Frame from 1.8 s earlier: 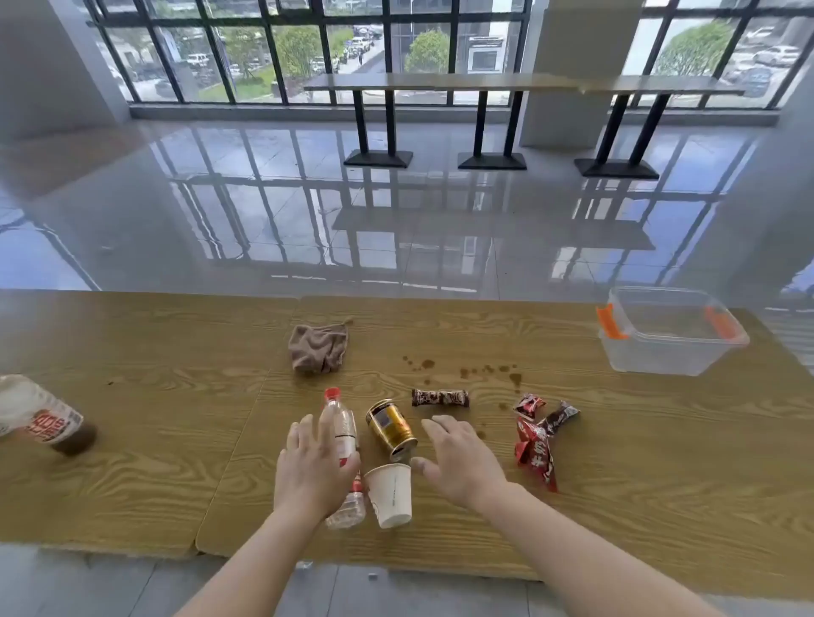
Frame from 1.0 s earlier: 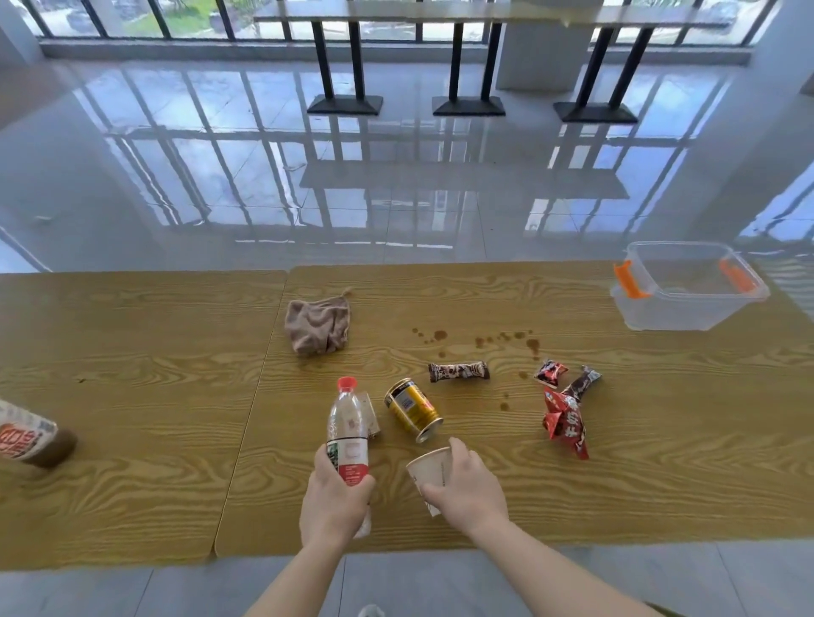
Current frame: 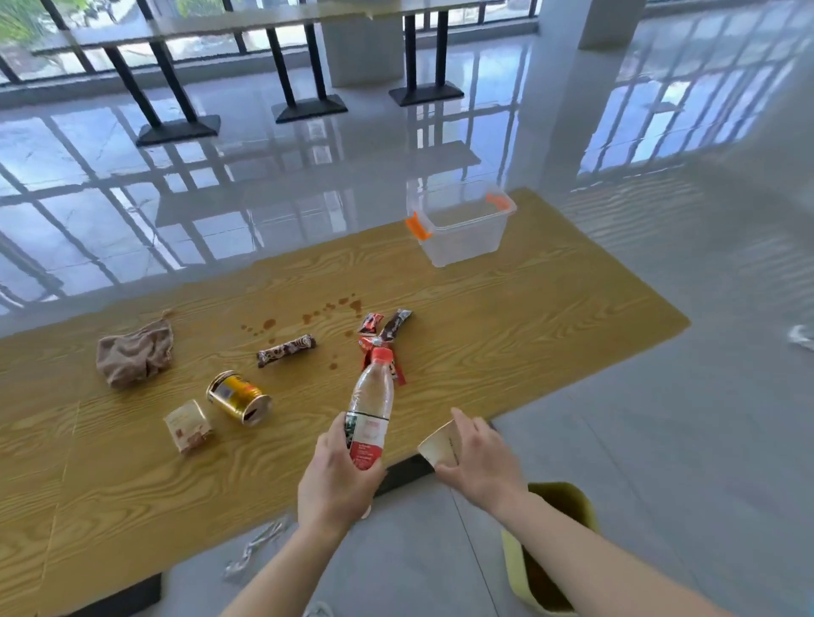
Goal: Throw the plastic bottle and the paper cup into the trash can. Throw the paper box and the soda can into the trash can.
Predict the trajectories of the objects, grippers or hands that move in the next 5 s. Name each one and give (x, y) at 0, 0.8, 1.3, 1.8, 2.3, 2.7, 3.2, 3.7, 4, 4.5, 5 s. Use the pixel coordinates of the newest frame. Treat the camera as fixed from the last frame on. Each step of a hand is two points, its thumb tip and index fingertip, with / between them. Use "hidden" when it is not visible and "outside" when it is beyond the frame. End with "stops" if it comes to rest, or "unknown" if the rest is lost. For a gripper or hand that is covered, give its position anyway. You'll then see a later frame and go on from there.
clear plastic bottle with red cap: (369, 422) (559, 491) (568, 553) (583, 604) (583, 604) (583, 604) (583, 604) (583, 604) (583, 604) hidden hidden
white paper cup: (444, 449) (625, 539) (611, 599) outside outside outside outside outside hidden hidden hidden
left hand: (382, 458)/(347, 411) (627, 524)/(600, 476) (635, 560)/(608, 529) (628, 562)/(610, 527) (623, 552)/(616, 522) (630, 550)/(619, 517) (669, 548)/(655, 507) (688, 534)/(662, 476) (645, 515)/(615, 451) (428, 512)/(397, 449) (334, 495)/(299, 448)
right hand: (437, 458)/(457, 403) (680, 528)/(706, 513) (665, 559)/(695, 549) (649, 576)/(663, 568) (647, 568)/(656, 558) (652, 559)/(659, 546) (702, 563)/(709, 547) (733, 534)/(733, 494) (698, 485)/(696, 440) (486, 475)/(489, 425) (385, 456)/(389, 420)

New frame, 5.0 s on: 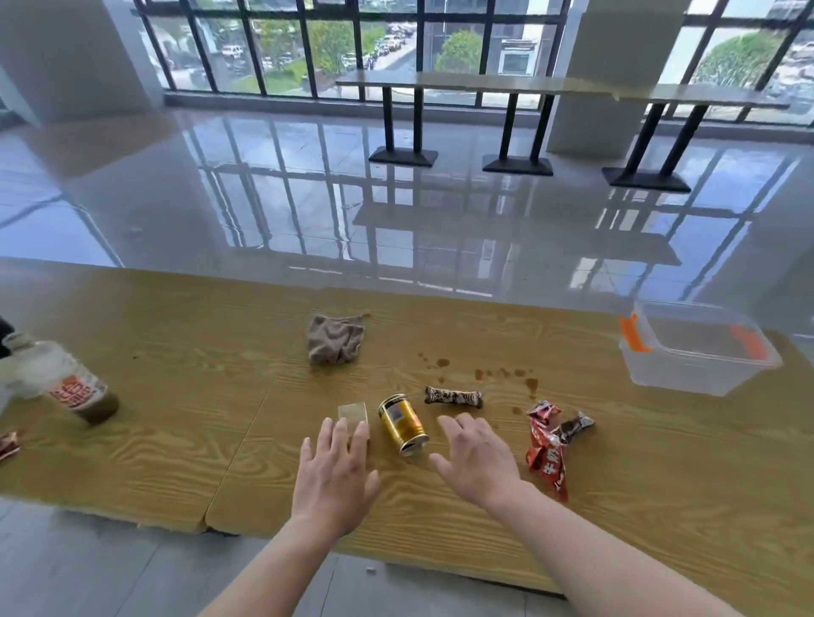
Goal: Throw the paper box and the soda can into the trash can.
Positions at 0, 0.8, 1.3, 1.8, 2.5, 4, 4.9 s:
small beige paper box: (354, 419) (356, 421) (358, 423) (369, 410) hidden outside hidden
gold soda can: (403, 424) (382, 410) (397, 422) (413, 412) (475, 442) outside outside
left hand: (380, 467)/(362, 418) (361, 402)/(348, 375) (356, 409)/(355, 381) (359, 395)/(364, 366) (419, 416)/(433, 382) outside outside
right hand: (431, 450)/(442, 423) (374, 400)/(380, 361) (381, 401)/(394, 365) (395, 394)/(407, 360) (458, 431)/(482, 395) outside outside

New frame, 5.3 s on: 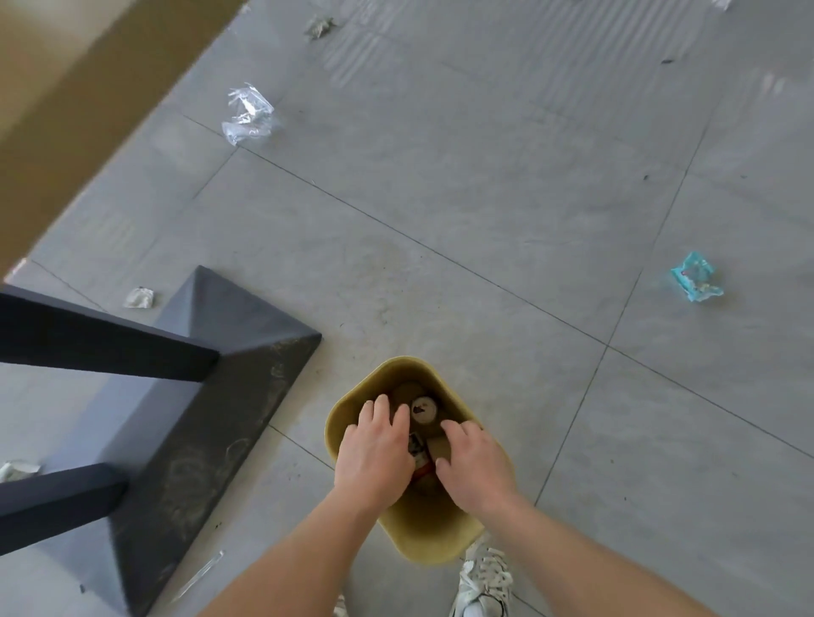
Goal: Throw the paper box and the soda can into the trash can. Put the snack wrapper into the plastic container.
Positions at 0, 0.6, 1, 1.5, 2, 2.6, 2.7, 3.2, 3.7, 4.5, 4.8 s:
left hand: (404, 436)/(406, 400) (404, 485)/(398, 413) outside/(251, 521) unknown
right hand: (438, 451)/(443, 418) (477, 461)/(477, 399) outside/(575, 383) unknown

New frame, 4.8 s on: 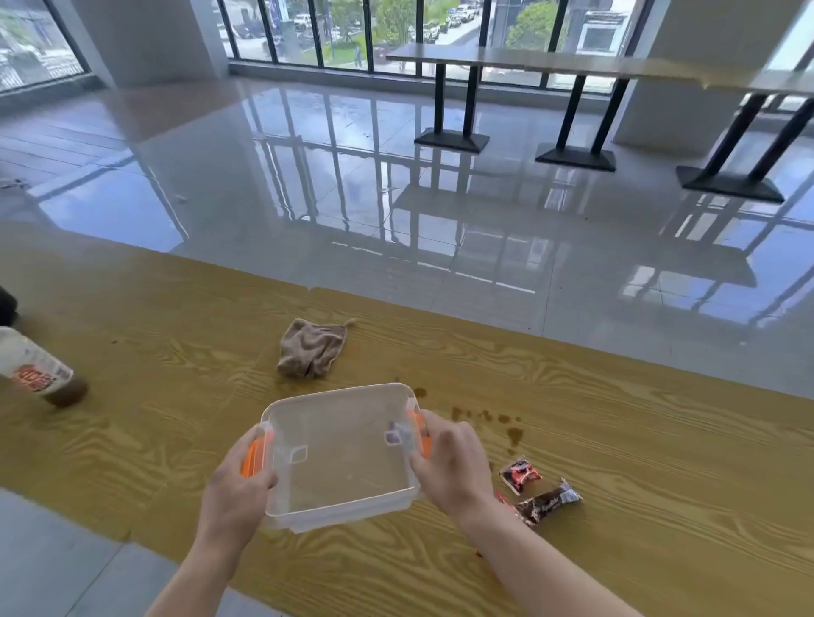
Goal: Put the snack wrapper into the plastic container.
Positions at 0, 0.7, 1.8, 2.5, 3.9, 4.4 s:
clear plastic container with orange latches: (341, 455) (286, 490) (307, 485) (284, 489) (321, 479) (272, 491)
long brown and white snack bar wrapper: (396, 435) hidden (227, 465) (176, 505) stops
small red and black snack wrapper: (520, 476) (520, 476) (520, 476) (520, 476) (301, 520) (244, 523)
left hand: (271, 466)/(267, 425) (200, 495)/(177, 463) (216, 488)/(198, 448) (189, 498)/(168, 459) (226, 490)/(209, 450) (175, 507)/(162, 471)
right hand: (415, 445)/(410, 432) (334, 463)/(350, 435) (281, 469)/(277, 464) (426, 432)/(420, 420) (301, 499)/(294, 492) (445, 465)/(428, 449)

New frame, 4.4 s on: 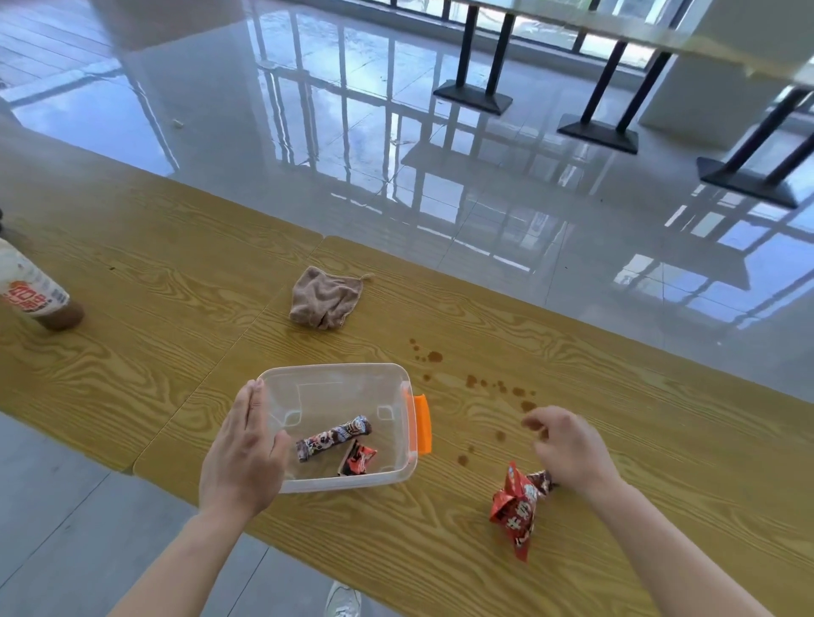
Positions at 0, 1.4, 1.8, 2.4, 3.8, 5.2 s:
clear plastic container with orange latches: (338, 426) (387, 429) (355, 432) (363, 429) (373, 434) (379, 423)
dark brown snack wrapper: (541, 482) (381, 429) (704, 452) stops
large red snack wrapper: (516, 509) (516, 509) (516, 509) (532, 524) (373, 451) (666, 430)
left hand: (276, 428)/(259, 391) (324, 425)/(303, 382) (290, 435)/(272, 392) (301, 430)/(281, 390) (324, 429)/(297, 380) (301, 407)/(301, 386)
right hand: (541, 439)/(522, 420) (419, 418)/(409, 428) (407, 397)/(394, 384) (517, 551)/(500, 481) (380, 436)/(372, 412) (452, 408)/(459, 415)

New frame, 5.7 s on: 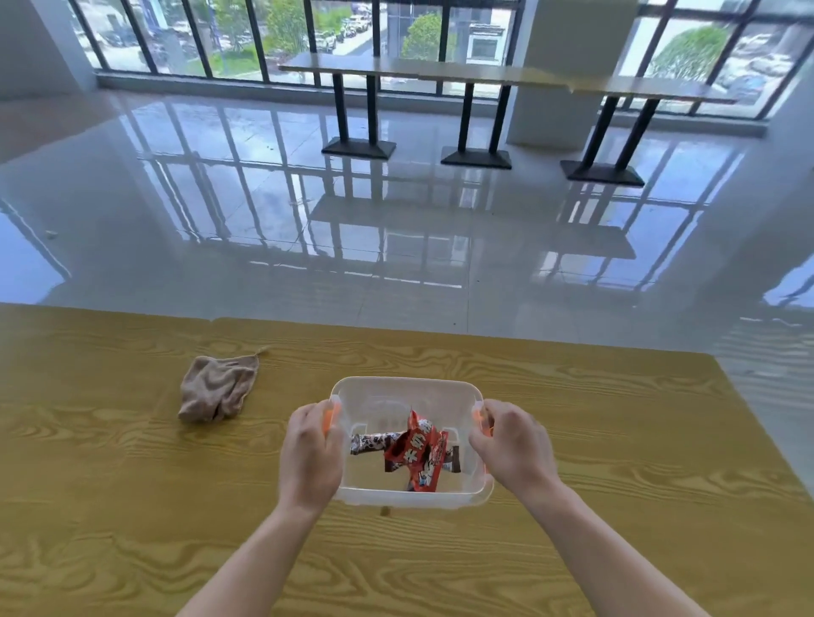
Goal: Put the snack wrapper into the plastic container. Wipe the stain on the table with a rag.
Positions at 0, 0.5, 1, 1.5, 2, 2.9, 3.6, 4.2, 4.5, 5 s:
clear plastic container with orange latches: (410, 440) (509, 439) (588, 426) (602, 414) (602, 408) (685, 386) stops
brown rag: (218, 387) (218, 387) (218, 387) (218, 387) (218, 387) (218, 387) (218, 387) (270, 327) (271, 415) (402, 452)
left hand: (334, 412)/(337, 403) (478, 391)/(480, 389) (592, 372)/(591, 371) (620, 357)/(623, 360) (633, 355)/(612, 333) (548, 389)/(528, 346) (323, 419)/(308, 388) (294, 436)/(283, 403) (250, 440)/(239, 412) (320, 455)/(318, 420)
right hand: (479, 418)/(492, 437) (633, 440)/(645, 453) (747, 408)/(752, 422) (756, 378)/(753, 391) (750, 380)/(750, 375) (629, 390)/(630, 359) (375, 375)/(381, 343) (306, 362)/(302, 347) (313, 464)/(303, 458) (416, 505)/(441, 459)

